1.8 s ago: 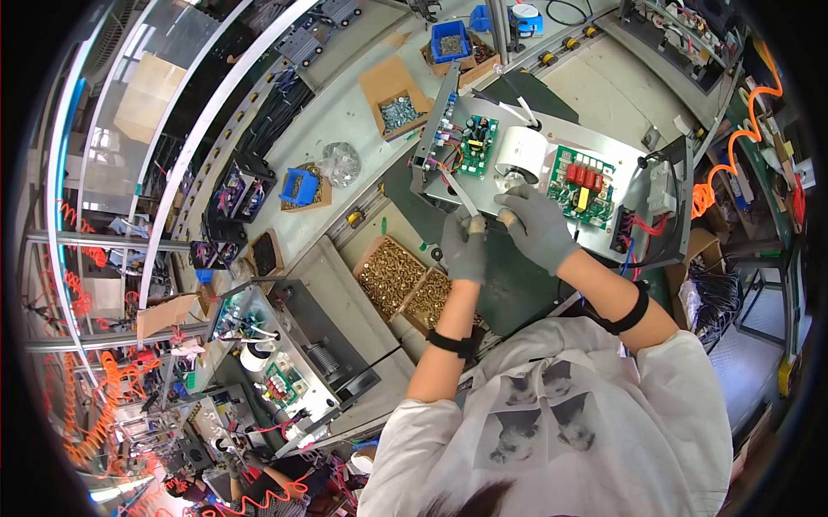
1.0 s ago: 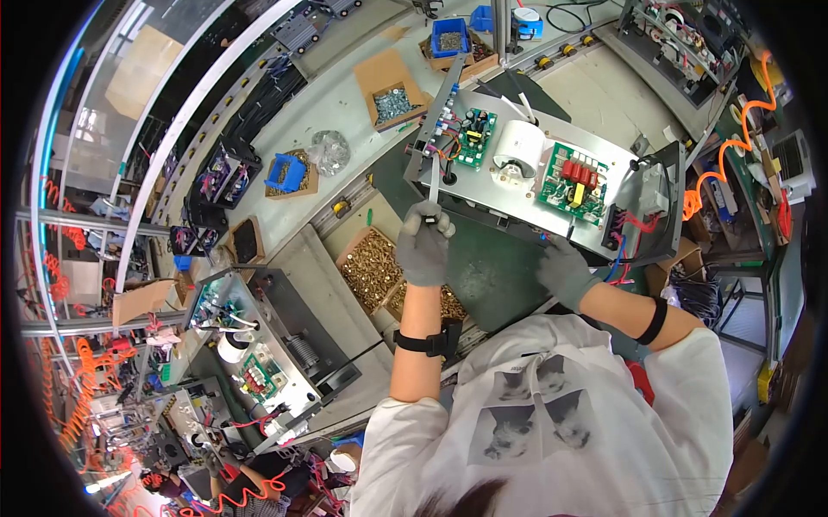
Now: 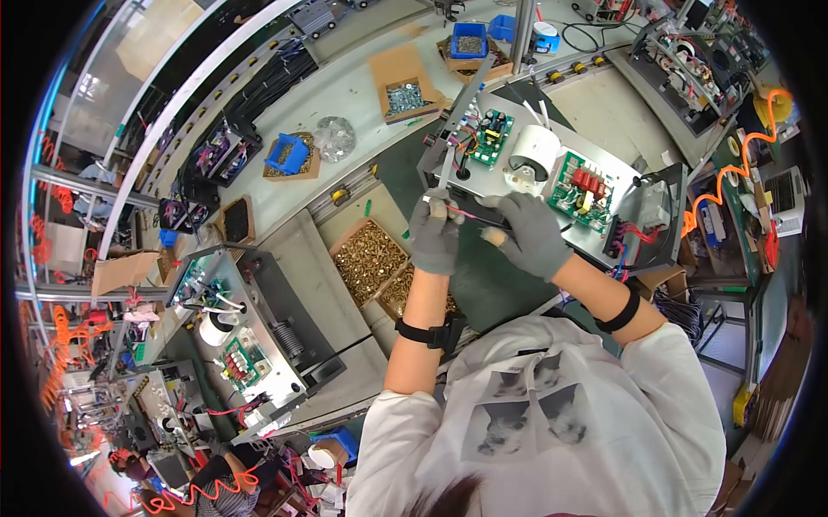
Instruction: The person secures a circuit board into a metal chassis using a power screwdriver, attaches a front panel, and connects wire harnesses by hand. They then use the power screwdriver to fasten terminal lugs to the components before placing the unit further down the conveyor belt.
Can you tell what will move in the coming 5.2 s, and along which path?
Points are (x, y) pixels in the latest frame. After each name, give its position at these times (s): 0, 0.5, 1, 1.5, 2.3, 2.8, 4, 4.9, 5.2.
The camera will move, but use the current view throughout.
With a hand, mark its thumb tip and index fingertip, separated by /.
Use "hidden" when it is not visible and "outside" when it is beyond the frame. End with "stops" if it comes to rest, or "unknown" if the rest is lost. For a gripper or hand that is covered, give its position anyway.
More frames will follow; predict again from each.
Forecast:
gray ribbon cable: (448, 167) (442, 167) (444, 168) (449, 169) (455, 176) (453, 178) (465, 146) hidden hidden
black-sleeved wire harness: (494, 222) (495, 216) (460, 193) (494, 191) (540, 189) (536, 183) (534, 188) stops
left hand: (437, 200)/(443, 194) (414, 198)/(422, 190) (447, 206)/(442, 193) (450, 198)/(446, 191) (455, 210)/(453, 203) (449, 213)/(448, 208) (469, 156)/(460, 155) (455, 158)/(451, 162) (461, 186)/(456, 177)
right hand: (491, 229)/(499, 210) (505, 228)/(506, 206) (475, 193)/(464, 183) (470, 197)/(457, 189) (483, 127)/(481, 123) (480, 124)/(482, 121) (480, 125)/(485, 120) (479, 128)/(490, 128) (480, 123)/(488, 120)

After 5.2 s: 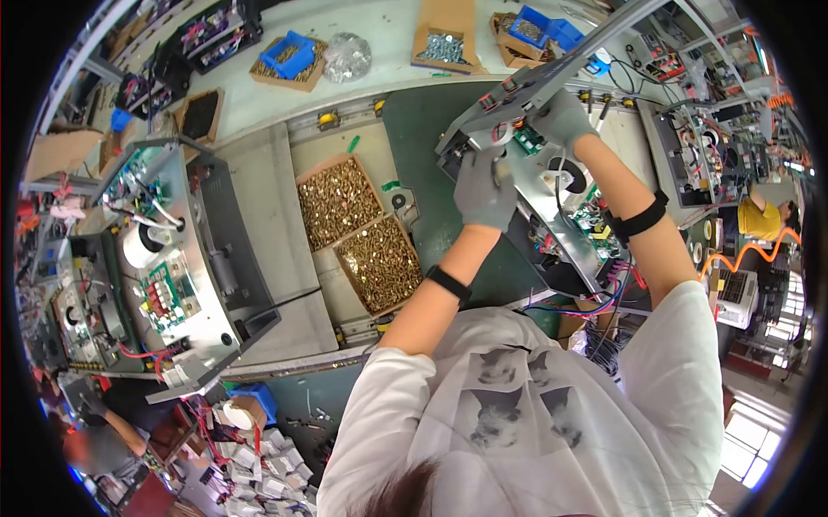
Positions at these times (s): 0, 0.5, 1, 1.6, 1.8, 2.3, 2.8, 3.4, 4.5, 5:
metal chassis with circuit boards: (556, 196) (556, 196) (556, 196) (556, 196) (556, 196) (556, 196) (556, 196) (556, 196) (588, 190) (587, 193)
black-sleeved wire harness: (559, 198) (554, 197) (549, 197) (546, 183) (546, 185) (544, 183) (543, 188) (560, 214) stops
left hand: (502, 164)/(499, 152) (540, 202)/(533, 181) (521, 175)/(520, 155) (512, 165)/(511, 136) (512, 165)/(510, 135) (511, 168)/(508, 136) (513, 168)/(512, 135) (513, 165)/(509, 134) (579, 246)/(555, 233) (682, 469)/(690, 463)
right hand: (533, 110)/(539, 110) (531, 176)/(533, 184) (539, 135)/(533, 125) (530, 122)/(524, 112) (529, 121)/(524, 112) (534, 121)/(524, 110) (538, 121)/(528, 113) (557, 158)/(542, 121) (677, 248)/(675, 230) (611, 331)/(620, 319)

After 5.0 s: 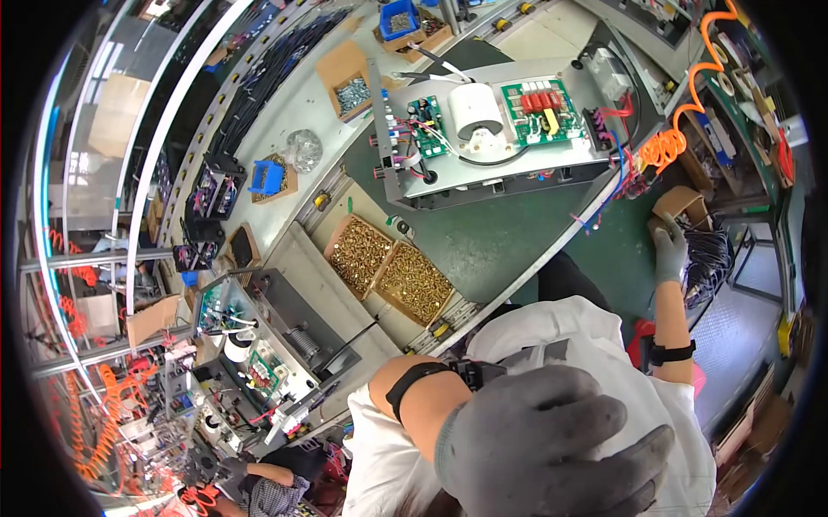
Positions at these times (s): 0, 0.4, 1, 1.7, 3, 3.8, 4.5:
gray and red power screwdriver: hidden hidden (642, 177) (656, 225) (609, 308) (575, 313) (599, 301)
left hand: (639, 467)/(651, 459) (705, 378)/(720, 375) (607, 229)/(610, 218) (638, 259)/(622, 235) (370, 272)/(364, 268) (344, 262)/(351, 260) (356, 273)/(356, 264)
right hand: (658, 233)/(664, 214) (642, 206)/(670, 190) (638, 187)/(644, 182) (689, 250)/(687, 236) (607, 342)/(613, 310) (579, 341)/(586, 318) (606, 332)/(611, 307)

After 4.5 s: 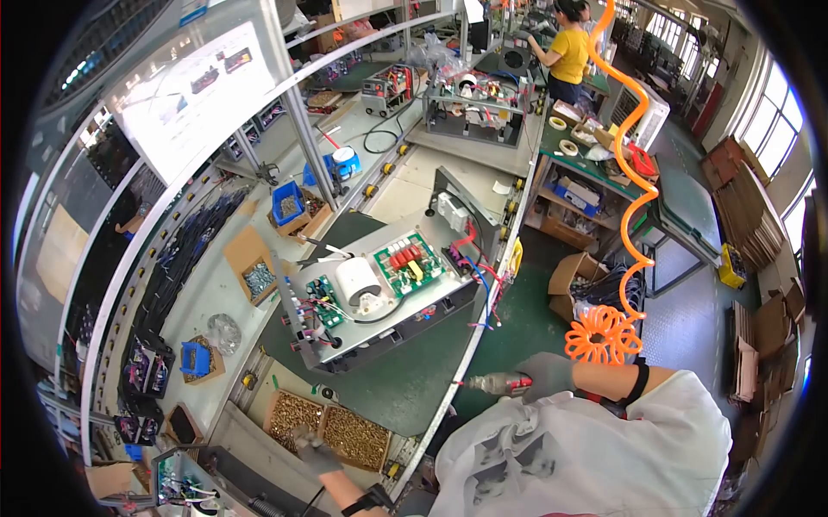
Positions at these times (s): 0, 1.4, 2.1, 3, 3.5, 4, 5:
gray and red power screwdriver: (508, 384) (564, 363) (577, 359) (586, 354) (579, 359) (575, 347) (571, 351)
red cable with terminal lugs: hidden (492, 293) (492, 293) (521, 281) (480, 312) (531, 293) (531, 293)
blue cable with terminal lugs: (486, 287) (486, 287) (486, 287) (512, 280) (468, 282) (482, 290) (482, 290)
black power cord: hidden (485, 236) (485, 236) (485, 236) (479, 236) (473, 236) (387, 219)
left hand: (298, 436)/(296, 429) (506, 354)/(512, 350) (521, 336)/(526, 334) (494, 264)/(494, 272) (451, 350)/(448, 363) (490, 263)/(473, 255) (478, 297)/(475, 293)
right hand: (526, 402)/(522, 383) (580, 388)/(571, 364) (588, 384)/(582, 364) (591, 378)/(592, 364) (585, 383)/(586, 368) (580, 376)/(582, 362) (578, 377)/(579, 361)

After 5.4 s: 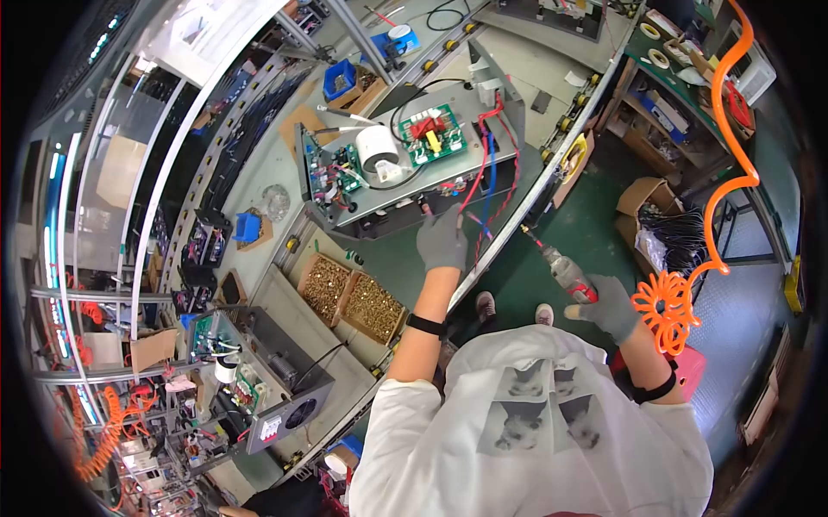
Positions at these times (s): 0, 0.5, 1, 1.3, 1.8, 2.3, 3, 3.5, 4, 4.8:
gray and red power screwdriver: (573, 280) (508, 271) (565, 267) (565, 273) (552, 255) (544, 267) (469, 281) (458, 286) (412, 233) (405, 236)
red cable with terminal lugs: (477, 178) (487, 182) (487, 182) (494, 185) (515, 183) (449, 195) (423, 188) (429, 190) (422, 170) (439, 171)
left hand: (464, 218)/(458, 212) (412, 223)/(415, 225) (501, 246)/(513, 224) (517, 241)/(518, 235) (536, 244)/(534, 232) (450, 254)/(459, 251) (402, 234)/(402, 228) (397, 243)/(403, 230) (373, 183)/(376, 181) (394, 170)/(369, 123)
right hand: (566, 314)/(579, 292) (504, 306)/(515, 287) (555, 303)/(563, 287) (553, 304)/(562, 291) (539, 289)/(548, 275) (534, 299)/(544, 281) (466, 317)/(482, 290) (450, 315)/(469, 304) (402, 251)/(419, 255) (389, 223)/(401, 236)

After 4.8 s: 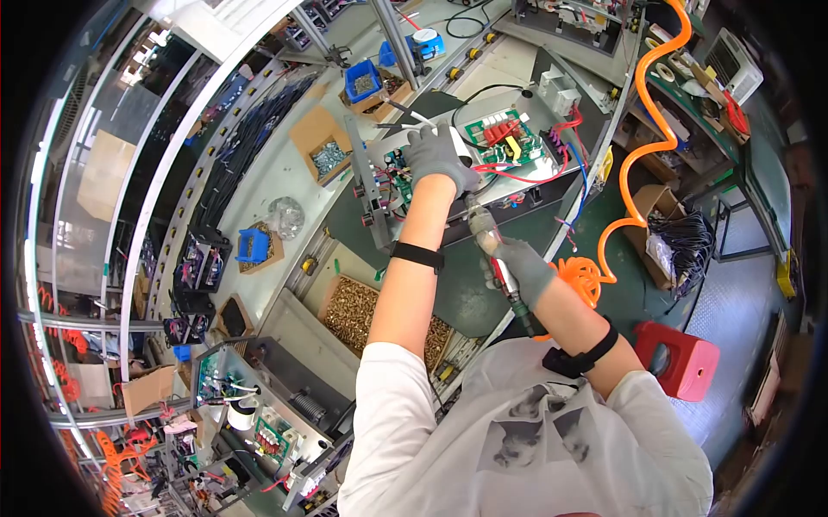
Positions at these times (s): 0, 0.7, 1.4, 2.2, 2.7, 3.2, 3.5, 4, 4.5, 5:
gray and red power screwdriver: (494, 252) (486, 251) (560, 287) (601, 271) (648, 181) (667, 115) (657, 102) (608, 57) (568, 38) (507, 46)
blue cable with terminal lugs: (583, 181) (583, 181) (583, 181) (583, 181) (583, 181) (583, 181) (583, 181) (570, 191) (548, 119) (554, 134)
black power cord: (483, 89) (483, 89) (483, 89) (483, 89) (483, 89) (489, 63) (556, 0) (556, 0) (556, 0) hidden
left hand: (472, 177)/(440, 122) (471, 171)/(439, 130) (484, 274)/(471, 252) (535, 242)/(524, 227) (510, 166)/(502, 160) (436, 82)/(428, 92) (452, 79)/(443, 87) (568, 219)/(570, 216) (463, 147)/(422, 147) (459, 117)/(450, 106)
right hand: (480, 237)/(485, 252) (465, 231)/(473, 248) (554, 318)/(560, 293) (610, 302)/(602, 267) (667, 209)/(645, 184) (683, 136)/(662, 120) (672, 121)/(654, 110) (626, 78)/(609, 71) (586, 56)/(567, 47) (531, 50)/(501, 40)

